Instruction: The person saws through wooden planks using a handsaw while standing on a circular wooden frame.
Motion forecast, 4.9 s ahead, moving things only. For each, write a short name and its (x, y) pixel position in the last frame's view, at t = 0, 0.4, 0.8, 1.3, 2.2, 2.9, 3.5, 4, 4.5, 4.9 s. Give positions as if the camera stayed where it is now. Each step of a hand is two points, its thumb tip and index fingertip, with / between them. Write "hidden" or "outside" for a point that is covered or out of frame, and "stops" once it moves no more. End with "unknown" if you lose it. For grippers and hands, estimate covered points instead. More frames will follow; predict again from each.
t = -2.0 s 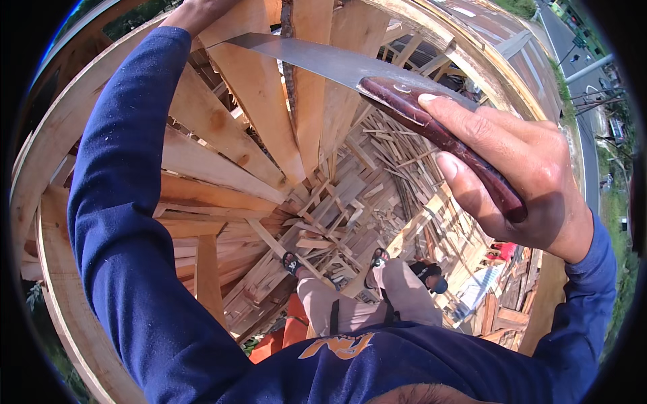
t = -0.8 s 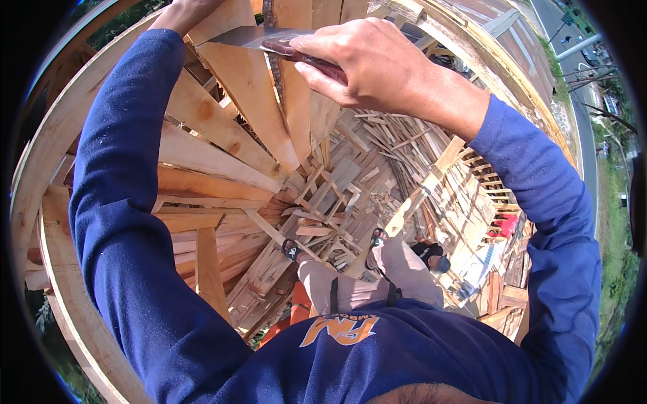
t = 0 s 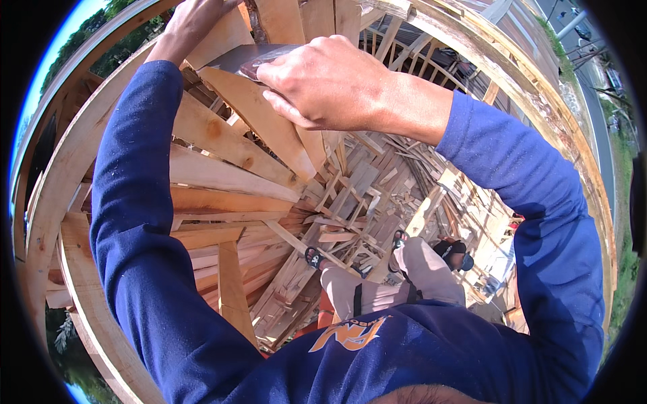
handsaw with a dark red wooden handle: (248, 58) (248, 53) (249, 55) (307, 69) (277, 67) (274, 64) hidden hidden (329, 41) (300, 41)
short light wooden plank end piece: (222, 38) (230, 34) (226, 34) (210, 50) (205, 52) (203, 52) (203, 46) (202, 41) (208, 39) (215, 32)
left hand: (232, 3)/(223, 9) (242, 1)/(220, 7) outside/(214, 2) (223, 14)/(198, 24) (220, 18)/(196, 29) (216, 15)/(192, 25) (216, 1)/(200, 9) (224, 3)/(208, 10) (226, 4)/(209, 9) (222, 2)/(202, 6)
right hand: (298, 97)/(288, 77) (277, 83)/(285, 70) (282, 80)/(285, 70) (359, 121)/(363, 109) (321, 102)/(319, 96) (312, 80)/(315, 77) (268, 56)/(267, 49) (316, 73)/(316, 50) (423, 107)/(405, 63) (361, 80)/(349, 54)

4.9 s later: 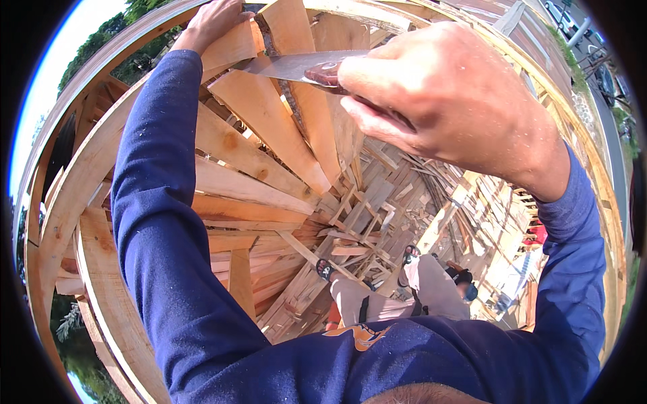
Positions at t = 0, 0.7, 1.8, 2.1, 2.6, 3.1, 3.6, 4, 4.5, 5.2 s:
handsaw with a dark red wooden handle: (303, 67) (303, 71) (269, 62) (251, 65) (286, 54) (370, 84) (419, 109) (424, 131) (404, 148) (408, 84)
short light wooden plank end piece: (235, 44) (232, 45) (244, 39) (235, 45) (231, 29) (240, 158) (342, 249) (391, 215) hidden hidden
left hand: (240, 16)/(222, 18) (241, 10)/(232, 13) (252, 11)/(242, 11) (246, 13)/(234, 13) outside (203, 137)/(215, 153) (325, 238)/(328, 248) (375, 211)/(377, 218) (214, 114)/(216, 116) (259, 13)/(243, 20)
right hand: (358, 103)/(346, 79) (350, 133)/(365, 111) (301, 90)/(306, 79) (300, 98)/(293, 90) (327, 90)/(342, 81) (480, 138)/(483, 111) (518, 149)/(516, 134) (517, 163)/(516, 145) (488, 186)/(492, 157) (478, 151)/(489, 126)

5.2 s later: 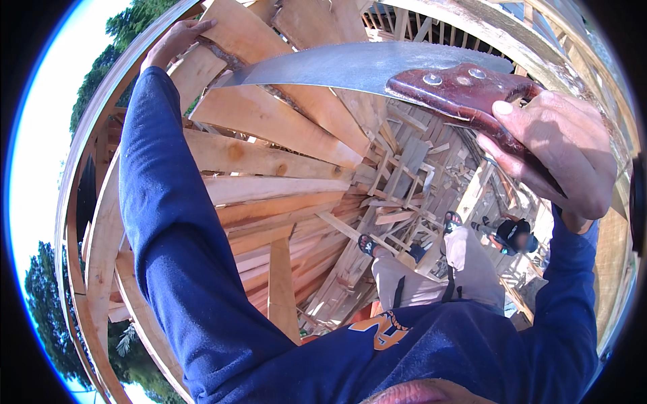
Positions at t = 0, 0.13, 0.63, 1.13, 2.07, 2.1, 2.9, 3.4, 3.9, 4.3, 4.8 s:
handsaw with a dark red wooden handle: (374, 68) (357, 66) (310, 72) (274, 71) (259, 79) (266, 80) (246, 63) (231, 68) (231, 65) (249, 59) (247, 53)
left hand: (217, 21)/(208, 31) (215, 23)/(207, 32) (208, 22)/(205, 24) (213, 21)/(213, 19) (211, 24)/(206, 19) (211, 25)/(206, 19) (219, 14)/(214, 10) stops
right hand: (490, 141)/(499, 111) (490, 145)/(484, 108) (414, 133)/(384, 99) (338, 111)/(306, 91) (314, 138)/(289, 110) (328, 141)/(306, 110) (282, 89)/(276, 76) (260, 92)/(261, 84) (260, 92)/(261, 85) (284, 89)/(286, 84) (275, 82)/(273, 72)

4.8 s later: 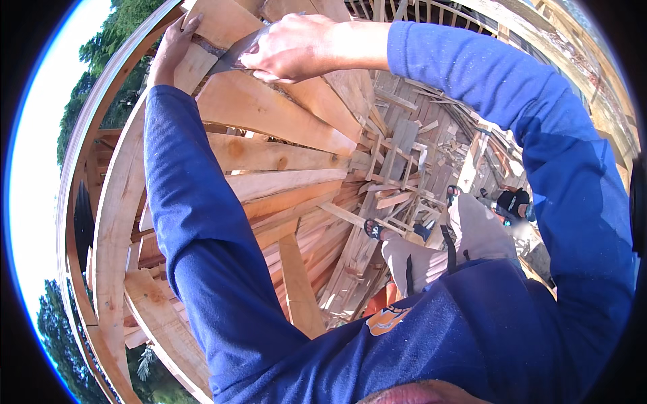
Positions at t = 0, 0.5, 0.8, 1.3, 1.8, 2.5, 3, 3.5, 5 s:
handsaw with a dark red wooden handle: (239, 52) (257, 57) (269, 60) (254, 61) (258, 44) (257, 60) (293, 54) (279, 57) (229, 51)
left hand: (198, 22)/(193, 19) (201, 16)/(199, 16) (198, 25)/(192, 22) (189, 34)/(183, 27) (199, 23)/(197, 16) (192, 30)/(185, 26) (195, 29)/(179, 29) (195, 31)/(179, 33) (206, 10)/(191, 12)
right hand: (271, 76)/(267, 68) (255, 67)/(257, 62) (308, 78)/(291, 64) (293, 78)/(282, 67) (289, 60)/(286, 56) (299, 82)/(279, 66) (336, 82)/(311, 63) (306, 81)/(303, 69) (258, 61)/(253, 49)

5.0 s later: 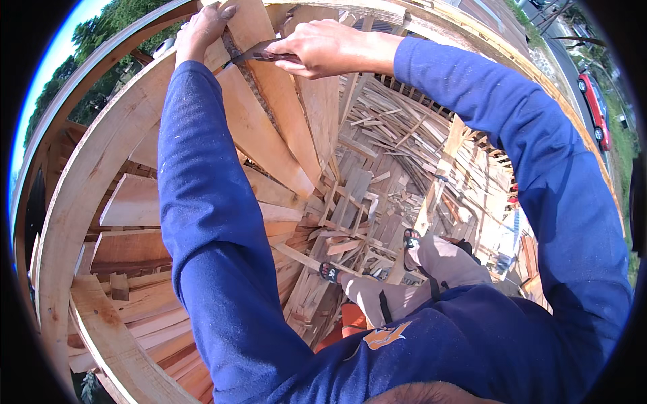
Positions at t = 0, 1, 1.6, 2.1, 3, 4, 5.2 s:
handsaw with a dark red wooden handle: (258, 49) (244, 59) (297, 64) (319, 66) (317, 54) (306, 52) (390, 67)
left hand: (229, 11)/(210, 9) (221, 14)/(204, 14) (218, 24)/(200, 26) (218, 24)/(197, 28) (218, 22)/(200, 21) (232, 11)/(205, 27) (243, 11)/(226, 19)
right hand: (284, 67)/(279, 56) (265, 75)/(263, 65) (351, 89)/(336, 71) (372, 86)/(341, 63) (374, 81)/(365, 70) (356, 87)/(342, 68) (483, 125)/(461, 95)

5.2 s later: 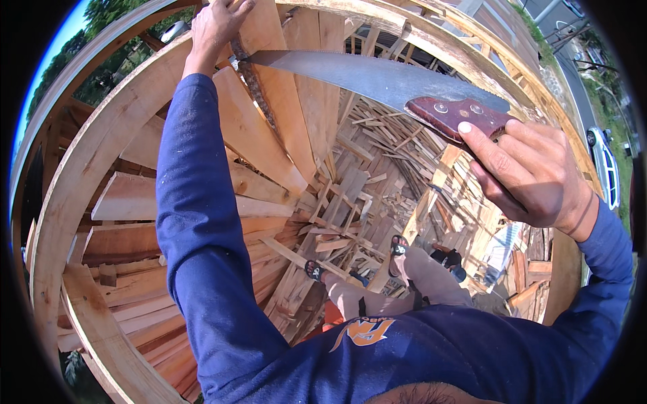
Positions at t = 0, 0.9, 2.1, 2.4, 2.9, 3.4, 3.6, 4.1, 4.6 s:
handsaw with a dark red wooden handle: (394, 85) (400, 94) (463, 140) (456, 157) (476, 149) (452, 144) (463, 128) (470, 115) (465, 110)
left hand: outside/(237, 6) outside/(223, 7) outside outside outside (240, 5)/(205, 12) (242, 3)/(209, 9) (239, 2)/(207, 9) (246, 1)/(213, 12)
right hand: (487, 164)/(468, 131) (472, 172)/(458, 138) (522, 204)/(523, 179) (512, 205)/(510, 184) (508, 197)/(498, 166) (511, 208)/(508, 177) (505, 191)/(511, 166) (499, 187)/(500, 157) (501, 188)/(499, 157)

